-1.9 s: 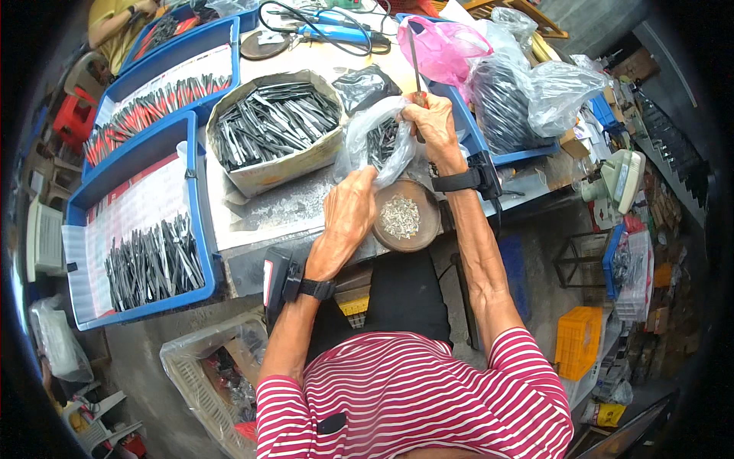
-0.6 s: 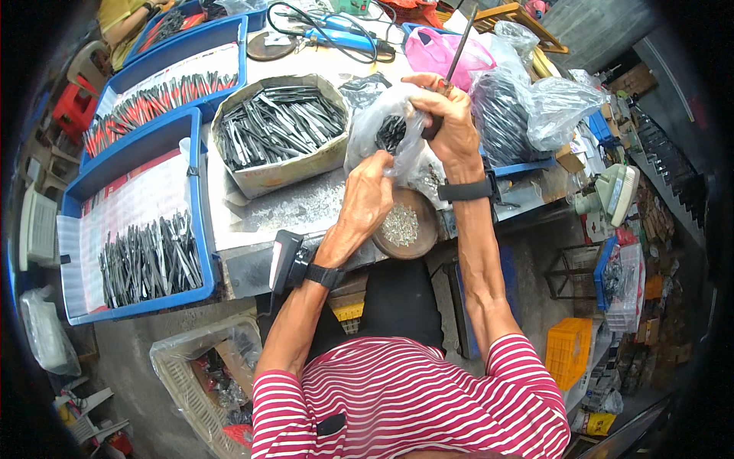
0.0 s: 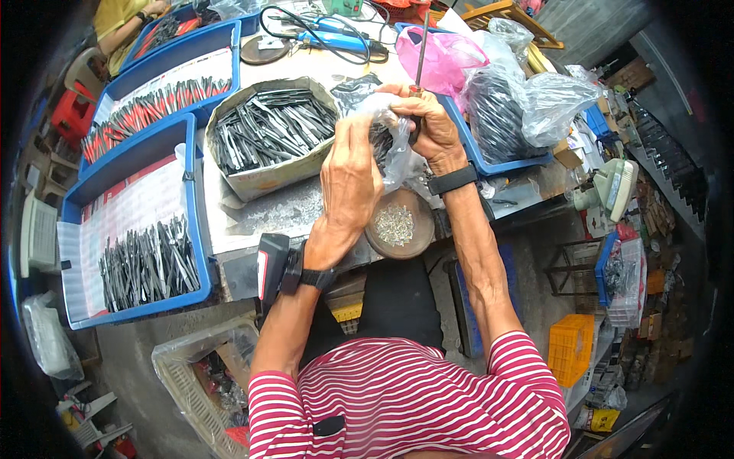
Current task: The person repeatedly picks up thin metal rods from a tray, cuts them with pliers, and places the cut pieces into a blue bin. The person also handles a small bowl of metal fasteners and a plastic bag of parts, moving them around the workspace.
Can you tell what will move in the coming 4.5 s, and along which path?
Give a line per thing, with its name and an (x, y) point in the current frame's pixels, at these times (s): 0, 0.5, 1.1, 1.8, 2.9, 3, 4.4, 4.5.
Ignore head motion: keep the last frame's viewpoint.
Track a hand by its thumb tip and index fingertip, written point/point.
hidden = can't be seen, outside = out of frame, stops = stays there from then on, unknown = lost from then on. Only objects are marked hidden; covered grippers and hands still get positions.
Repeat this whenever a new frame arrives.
metal hand tool with dark brown handle: (419, 76) (406, 73) (383, 118) (439, 69) (388, 89) (387, 90) (378, 94) (379, 94)
clear plastic bag of small black parts: (385, 142) (390, 152) (385, 162) (398, 150) (392, 159) (391, 159) (380, 144) (381, 144)
left hand: (367, 149)/(372, 116) (365, 122)/(369, 102) (378, 112)/(372, 106) (392, 96)/(380, 106) (373, 133)/(378, 120) (372, 135)/(376, 120) (400, 167)/(386, 136) (400, 167)/(386, 136)
right hand: (399, 103)/(384, 91) (395, 102)/(369, 89) (392, 133)/(405, 118) (417, 98)/(416, 93) (390, 114)/(396, 113) (390, 114)/(395, 114) (400, 125)/(401, 124) (399, 125)/(400, 125)

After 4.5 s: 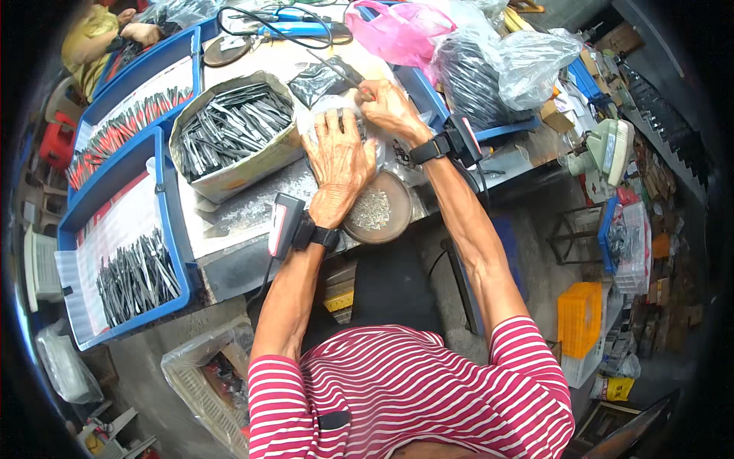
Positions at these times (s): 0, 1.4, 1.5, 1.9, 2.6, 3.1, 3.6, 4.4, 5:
metal hand tool with dark brown handle: (342, 76) (413, 122) (420, 119) (431, 118) (436, 101) (433, 91) (479, 102) (480, 134) (467, 154)
clear plastic bag of small black parts: (350, 126) (351, 128) (350, 130) (348, 131) (335, 141) stops
clear plastic bag of silver fasteners: (400, 154) (400, 154) (400, 154) (400, 154) (400, 154) (400, 154) (424, 142) (413, 156) (406, 158)
left hand: (372, 148)/(353, 118) (364, 141)/(357, 114) (364, 142)/(358, 115) (378, 150)/(379, 124) (369, 202)/(371, 179) (377, 248)/(383, 232) (375, 246)/(381, 232) (369, 146)/(396, 146) (372, 129)/(395, 124)
right hand: (367, 104)/(368, 104) (427, 143)/(433, 141) (429, 140)/(436, 139) (438, 137)/(441, 131) (437, 123)/(442, 120) (435, 118)/(440, 116) (453, 118)/(457, 120) (447, 129)/(455, 121) (437, 151)/(444, 142)

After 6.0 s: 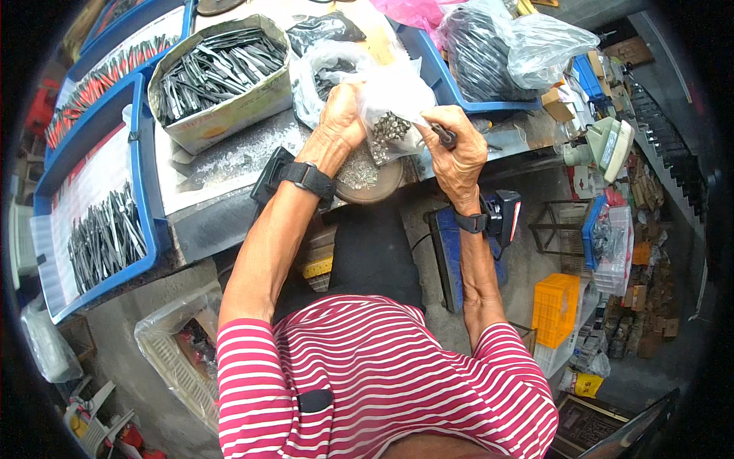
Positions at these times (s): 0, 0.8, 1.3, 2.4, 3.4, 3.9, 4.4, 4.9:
metal hand tool with dark brown handle: (443, 134) (431, 146) (436, 153) (447, 153) (463, 64) (482, 37) (466, 97) (423, 177)
clear plastic bag of silver fasteners: (395, 112) (391, 108) (392, 104) (396, 98) (391, 90) (406, 79) (402, 87) (401, 98)
left hand: (365, 75)/(384, 71) (374, 67)/(400, 57) (373, 68)/(397, 55) (377, 60)/(401, 48) (355, 53)/(373, 46) (366, 52)/(392, 51) (367, 67)/(391, 64) (353, 69)/(373, 60)
right hand: (422, 128)/(426, 114) (409, 135)/(418, 120) (407, 138)/(418, 124) (409, 139)/(424, 126) (420, 81)/(431, 80) (441, 53)/(444, 55) (427, 89)/(437, 84) (410, 137)/(420, 126)

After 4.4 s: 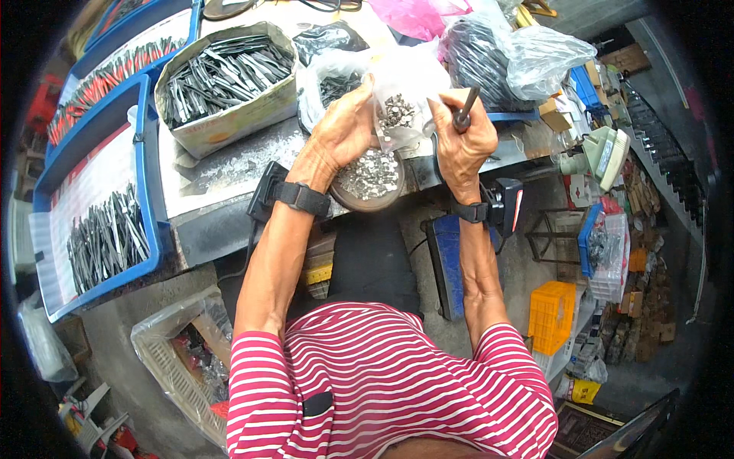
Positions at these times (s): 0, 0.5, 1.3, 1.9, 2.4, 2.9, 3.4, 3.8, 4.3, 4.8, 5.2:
metal hand tool with dark brown handle: (467, 109) (425, 186) (430, 178) (434, 171) (441, 182) (467, 153) (480, 129) (460, 141) (448, 166) (435, 182) (472, 150)
clear plastic bag of silver fasteners: (405, 98) (403, 109) (389, 103) (388, 109) (399, 118) (405, 106) (391, 91) (379, 91) (383, 110) (387, 133) (398, 114)
left hand: (371, 77)/(394, 75) (357, 79)/(377, 71) (348, 81)/(381, 73) (351, 81)/(381, 71) (368, 87)/(392, 81) (361, 75)/(386, 71) (358, 75)/(387, 73) (361, 88)/(381, 76) (373, 90)/(386, 75) (392, 113)/(401, 90) (376, 98)/(391, 85)
right hand: (430, 100)/(439, 96) (412, 147)/(423, 137) (418, 145)/(416, 135) (415, 151)/(416, 138) (418, 161)/(424, 152) (424, 142)/(436, 135) (420, 119)/(427, 107) (410, 125)/(412, 116) (413, 146)/(416, 139) (418, 165)/(420, 157) (420, 149)/(432, 143)

